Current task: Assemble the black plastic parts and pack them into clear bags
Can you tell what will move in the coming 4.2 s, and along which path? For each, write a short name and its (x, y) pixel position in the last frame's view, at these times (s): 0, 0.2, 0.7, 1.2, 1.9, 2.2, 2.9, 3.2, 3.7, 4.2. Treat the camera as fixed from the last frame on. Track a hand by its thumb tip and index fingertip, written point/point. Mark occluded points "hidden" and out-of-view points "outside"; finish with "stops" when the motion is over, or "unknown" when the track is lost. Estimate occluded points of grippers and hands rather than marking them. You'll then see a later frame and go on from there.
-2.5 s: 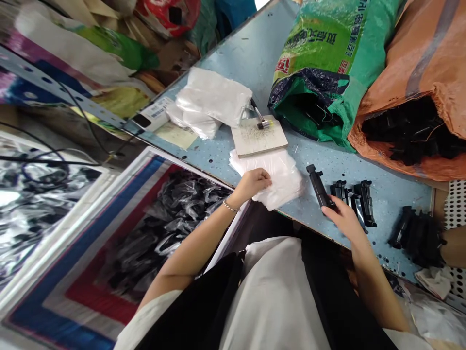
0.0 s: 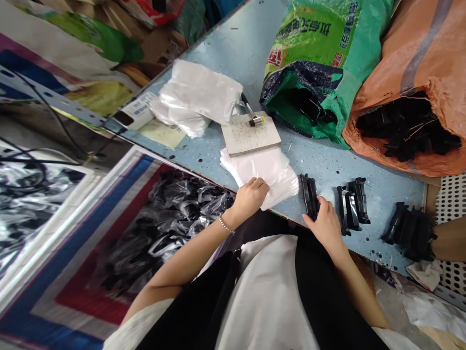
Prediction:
black plastic part pair: (309, 196) (314, 195) (283, 200) (282, 198) (173, 189) hidden hidden hidden hidden hidden
black plastic part pair: (347, 209) (347, 209) (347, 209) (347, 209) (347, 206) (338, 208) (279, 199) (285, 196) (290, 203) (197, 219)
clear plastic bag: (271, 180) (271, 183) (268, 185) (278, 187) (170, 187) hidden hidden hidden hidden hidden
clear plastic bag: hidden hidden hidden hidden hidden (272, 181) (266, 186) (279, 185) (291, 191) (214, 198)
left hand: (266, 190)/(266, 194) (268, 187)/(263, 191) (256, 187)/(263, 177) (270, 209)/(287, 197) (205, 190)/(206, 185) (269, 190)/(271, 194) (253, 179)/(264, 171) (269, 204)/(286, 192) (272, 223)/(286, 213) (224, 224)/(230, 214)
right hand: (304, 213)/(316, 197) (316, 209)/(322, 200) (293, 209)/(282, 212) (295, 202)/(285, 207) (347, 216)/(357, 207) (340, 220)/(353, 210) (289, 199)/(276, 208) (293, 196)/(282, 206) (300, 205)/(286, 211) (318, 216)/(313, 209)

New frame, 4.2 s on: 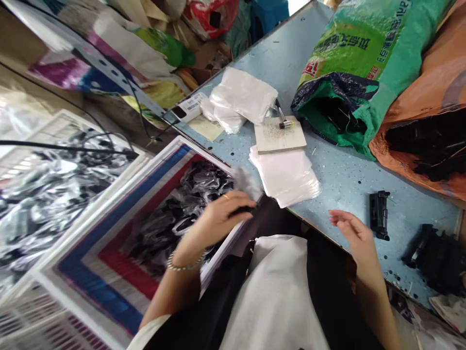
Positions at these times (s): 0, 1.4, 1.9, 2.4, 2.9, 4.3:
black plastic part pair: (379, 214) (359, 195) (338, 192) (328, 192) (326, 192) (322, 194)
left hand: (250, 210)/(255, 203) (293, 178)/(291, 172) (285, 169)/(284, 172) (288, 161)/(287, 167) (290, 167)/(287, 169) (288, 173)/(281, 178)
right hand: (338, 220)/(332, 213) (355, 210)/(361, 202) (338, 208)/(337, 199) (331, 207)/(327, 200) (329, 208)/(326, 205) (330, 209)/(320, 208)

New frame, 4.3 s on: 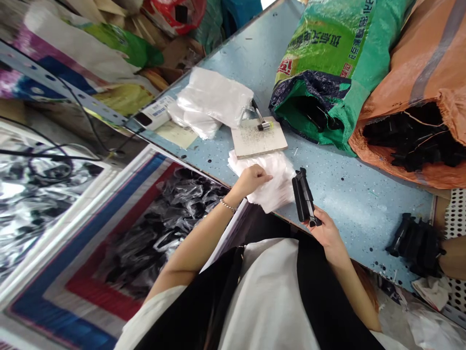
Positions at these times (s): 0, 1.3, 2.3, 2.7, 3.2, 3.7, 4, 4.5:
black plastic part pair: (304, 196) (299, 187) (172, 196) hidden hidden hidden hidden hidden
clear plastic bag: (272, 183) (271, 182) (171, 194) hidden hidden hidden hidden hidden
black plastic part: hidden hidden hidden hidden hidden hidden (365, 184) (351, 202)
left hand: (270, 177)/(263, 182) (263, 189)/(277, 176) (193, 215)/(200, 210) (216, 207)/(220, 211) (398, 146)/(402, 136) (403, 130)/(404, 120) (370, 168)/(374, 159) (339, 185)/(349, 179)
right hand: (313, 210)/(304, 210) (306, 192)/(290, 189) (288, 212)/(285, 208) (324, 203)/(320, 200) (434, 147)/(432, 144) (406, 156)/(415, 155) (375, 175)/(379, 170) (351, 197)/(360, 190)

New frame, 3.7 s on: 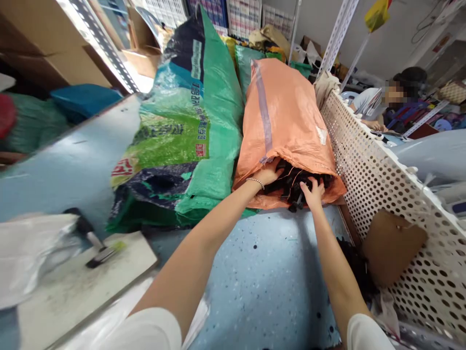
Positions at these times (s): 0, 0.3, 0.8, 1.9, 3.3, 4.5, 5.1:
black plastic part: hidden (281, 233) (276, 265) outside (246, 322) outside outside
black plastic part: hidden hidden hidden (240, 259) (277, 266) (255, 332) (255, 332)
black plastic part: hidden hidden hidden hidden hidden (262, 220) (235, 344)
left hand: (283, 170)/(281, 160) (276, 217)/(277, 204) (252, 261)/(261, 244) outside/(245, 319) (253, 309)/(245, 276) (244, 300)/(239, 281) (240, 341)/(246, 321)
right hand: (302, 185)/(308, 179) (286, 219)/(287, 212) (273, 263)/(281, 245) outside/(264, 346) (277, 275)/(282, 276) (266, 231)/(269, 213) (245, 307)/(253, 286)

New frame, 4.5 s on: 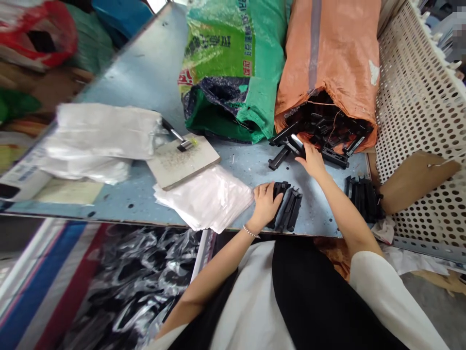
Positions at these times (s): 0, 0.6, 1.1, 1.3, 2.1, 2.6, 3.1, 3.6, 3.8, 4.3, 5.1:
black plastic part: (296, 146) (284, 195) (268, 187) (263, 184) (258, 185) (266, 199) hidden hidden hidden (273, 189) (273, 189)
black plastic part: (280, 157) (280, 157) (280, 157) (280, 157) (280, 157) (280, 156) (263, 184) (253, 188) (256, 189) (270, 203) (265, 195)
black plastic part: (334, 157) (334, 157) (334, 157) (334, 157) (334, 157) (334, 157) (334, 157) (334, 157) (334, 157) (324, 157) (280, 197)
left hand: (279, 194)/(275, 185) (290, 188)/(288, 191) (271, 177)/(271, 184) (267, 175)/(267, 179) (261, 174)/(265, 180) (263, 191)/(263, 187) (272, 178)/(268, 165) (259, 171)/(259, 167) (256, 169)/(255, 166) (272, 188)/(271, 176) (288, 183)/(287, 195)
right hand: (297, 157)/(301, 143) (292, 177)/(294, 173) (273, 210)/(275, 212) (270, 204)/(274, 211) (266, 222)/(273, 212) (284, 156)/(278, 150) (277, 182)/(278, 176) (264, 220)/(272, 211) (264, 210)/(271, 211) (316, 157)/(324, 148) (289, 178)/(292, 179)

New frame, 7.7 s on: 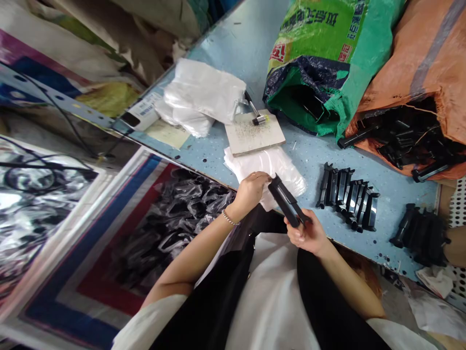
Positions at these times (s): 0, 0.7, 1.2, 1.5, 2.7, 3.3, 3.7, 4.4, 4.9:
black plastic part: (328, 185) (328, 185) (328, 185) (325, 183) (299, 192) (281, 194) (281, 184) hidden hidden
black plastic part: (287, 202) (287, 191) (213, 242) (175, 225) hidden hidden hidden hidden hidden
clear plastic bag: (269, 186) (284, 184) (227, 234) (179, 223) hidden hidden hidden hidden hidden
clear plastic bag: hidden hidden (270, 177) (270, 177) (268, 180) (267, 178) (281, 177) hidden hidden
black plastic part pair: (344, 188) (344, 188) (344, 188) (344, 188) (344, 188) (344, 188) (344, 188) (315, 187) (322, 182)
left hand: (262, 182)/(271, 183) (274, 213)/(292, 202) (210, 231)/(220, 226) (181, 220)/(185, 216) (266, 175)/(256, 175) (255, 174)/(266, 169) (277, 218)/(290, 205) (246, 193)/(250, 191) (267, 177)/(262, 175)
right hand: (302, 209)/(289, 224) (298, 196)/(291, 213) (311, 203)/(316, 188) (320, 201)/(324, 188) (310, 199)/(294, 203) (294, 196)/(277, 205) (280, 202)/(280, 200) (328, 198)/(317, 185) (316, 196)/(324, 185)

